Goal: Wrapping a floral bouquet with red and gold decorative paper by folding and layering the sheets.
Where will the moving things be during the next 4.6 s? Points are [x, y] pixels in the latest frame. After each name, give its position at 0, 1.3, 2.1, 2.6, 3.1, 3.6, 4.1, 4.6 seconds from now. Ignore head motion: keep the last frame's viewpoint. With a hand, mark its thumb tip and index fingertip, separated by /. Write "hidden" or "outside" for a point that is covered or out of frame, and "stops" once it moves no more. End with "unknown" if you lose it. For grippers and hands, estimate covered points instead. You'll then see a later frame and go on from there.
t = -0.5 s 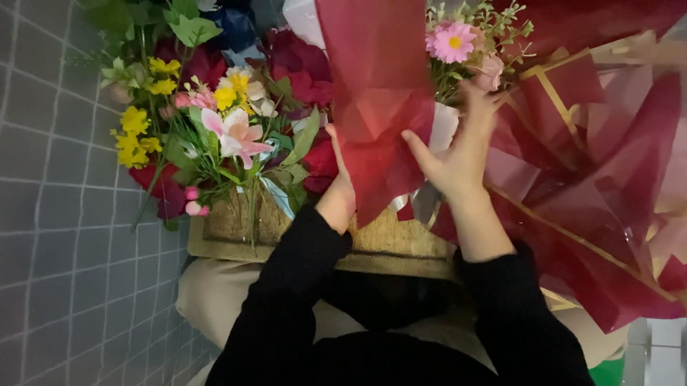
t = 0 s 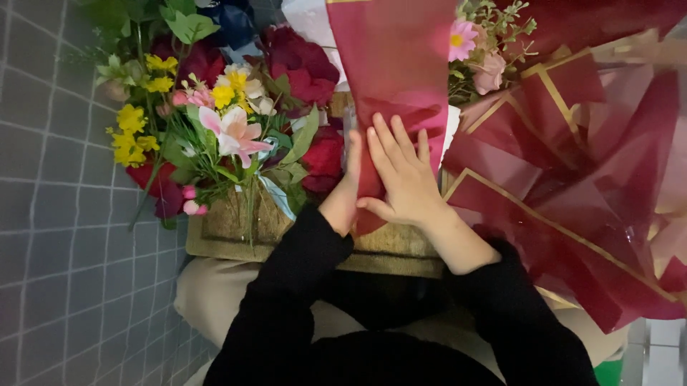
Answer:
folded red wrapping sheet with gold edge: [395, 96] [358, 90] [401, 59] [386, 115] [378, 122] [383, 138] [402, 136] [392, 142]
left hand: [349, 122]/[371, 105] [353, 89]/[315, 64] unknown
right hand: [353, 209]/[369, 131] [396, 160]/[411, 111] [427, 151]/[429, 138] [404, 183]/[401, 165] [406, 173]/[402, 163] [417, 179]/[420, 176] [413, 177]/[417, 171] [413, 177]/[408, 164]

